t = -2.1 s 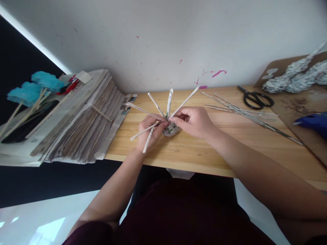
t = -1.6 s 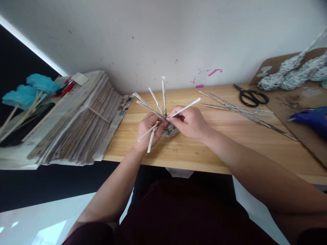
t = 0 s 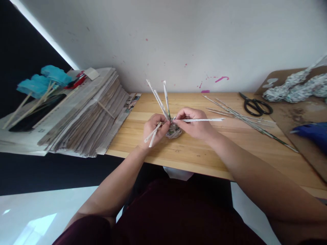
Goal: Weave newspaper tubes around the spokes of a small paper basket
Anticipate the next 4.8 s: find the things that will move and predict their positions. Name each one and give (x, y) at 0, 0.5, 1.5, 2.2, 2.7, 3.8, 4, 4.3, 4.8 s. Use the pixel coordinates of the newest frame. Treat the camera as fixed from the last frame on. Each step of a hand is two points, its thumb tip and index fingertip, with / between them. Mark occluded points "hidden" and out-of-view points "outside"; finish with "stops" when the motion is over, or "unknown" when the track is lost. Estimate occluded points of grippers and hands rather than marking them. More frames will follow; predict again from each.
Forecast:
left hand: (169, 122)/(167, 125) (169, 122)/(168, 124) (169, 124)/(168, 123) (170, 124)/(172, 125) (170, 123)/(171, 124) (169, 125)/(170, 127) (170, 125)/(171, 127) (172, 125)/(171, 128) (165, 115)/(164, 117)
right hand: (173, 121)/(178, 122) (173, 119)/(176, 120) (177, 120)/(178, 122) (171, 120)/(173, 123) (172, 127)/(173, 121) (173, 120)/(176, 117) (175, 124)/(176, 116) (177, 127)/(175, 120) (177, 127)/(174, 124)

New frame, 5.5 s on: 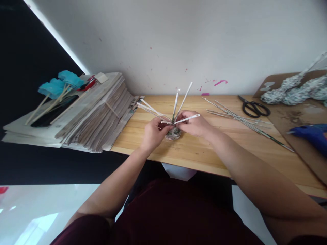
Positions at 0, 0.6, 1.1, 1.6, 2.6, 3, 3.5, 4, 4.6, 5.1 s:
blue hot glue gun: (312, 134) (312, 134) (312, 134) (312, 134) (312, 134) (312, 134) (312, 134) (316, 133) (272, 134) (200, 134)
left hand: (173, 126)/(169, 124) (175, 124)/(169, 126) (173, 128)/(171, 127) (174, 123)/(173, 124) (178, 121)/(174, 122) (179, 122)/(175, 123) (179, 121)/(174, 123) (179, 122)/(175, 124) (177, 122)/(175, 123) (176, 123)/(175, 123)
right hand: (177, 126)/(176, 124) (176, 127)/(175, 124) (176, 127)/(175, 124) (178, 123)/(178, 122) (178, 120)/(180, 120) (178, 121)/(179, 120) (218, 117)/(218, 116) (326, 143)/outside (272, 147)/(268, 140) (194, 141)/(191, 141)

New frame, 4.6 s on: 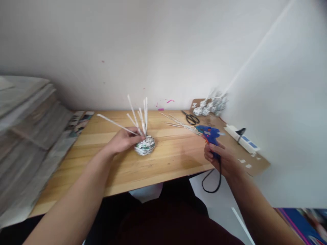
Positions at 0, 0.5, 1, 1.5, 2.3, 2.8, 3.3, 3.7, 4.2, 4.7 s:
blue hot glue gun: (210, 135) (172, 145) (168, 144) (169, 144) (168, 144) (168, 144) (168, 145) (167, 145) (166, 146) (169, 145)
right hand: (211, 143)/(207, 139) (167, 153)/(163, 153) (163, 151)/(160, 154) (164, 151)/(162, 157) (163, 152)/(165, 160) (163, 152)/(166, 161) (164, 152)/(166, 161) (162, 154)/(168, 163) stops

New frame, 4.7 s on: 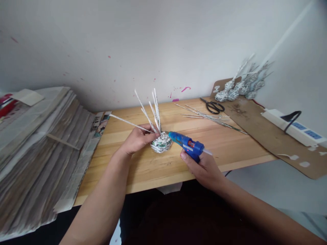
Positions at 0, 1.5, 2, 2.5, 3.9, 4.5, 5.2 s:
blue hot glue gun: (189, 145) (201, 143) (270, 125) (266, 123) (253, 123) stops
thin rolled newspaper tube: hidden hidden hidden hidden (204, 117) (190, 120) (189, 123)
right hand: (183, 154)/(189, 162) (193, 153)/(193, 150) (266, 132)/(265, 122) (256, 127)/(252, 127) (178, 115)/(175, 116) (167, 127)/(165, 131) (165, 130)/(163, 131)

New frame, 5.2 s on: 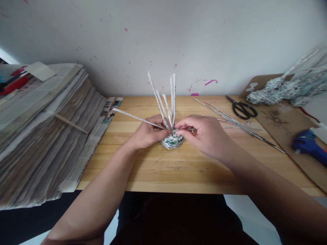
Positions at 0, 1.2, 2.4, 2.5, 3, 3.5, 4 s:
thin rolled newspaper tube: (212, 127) (211, 128) (210, 133) (210, 134) (215, 136) stops
right hand: (179, 130)/(176, 131) (179, 132)/(178, 135) (179, 133)/(182, 129) (178, 135)/(181, 129) (179, 133)/(179, 135) (183, 128)/(183, 129) (178, 134)/(181, 134)

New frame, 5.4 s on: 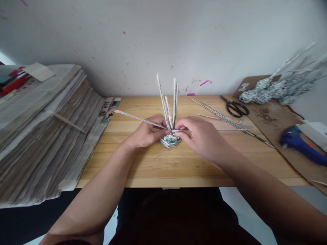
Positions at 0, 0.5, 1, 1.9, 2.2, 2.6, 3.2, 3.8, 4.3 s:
thin rolled newspaper tube: (209, 130) (209, 129) (210, 134) (206, 135) (207, 134) (210, 138) (211, 143) (208, 150) (209, 150)
left hand: (172, 132)/(171, 132) (173, 133)/(171, 133) (172, 134)/(172, 133) (174, 132)/(173, 134) (175, 133)/(173, 133) (175, 133)/(172, 136) (176, 136)/(173, 135) stops
right hand: (177, 132)/(178, 133) (179, 133)/(180, 134) (181, 134)/(182, 131) (178, 134)/(179, 137) (179, 136)/(179, 138) (178, 137)/(180, 139) (184, 138)/(182, 139) (179, 141)/(179, 141) (181, 141)/(180, 142)

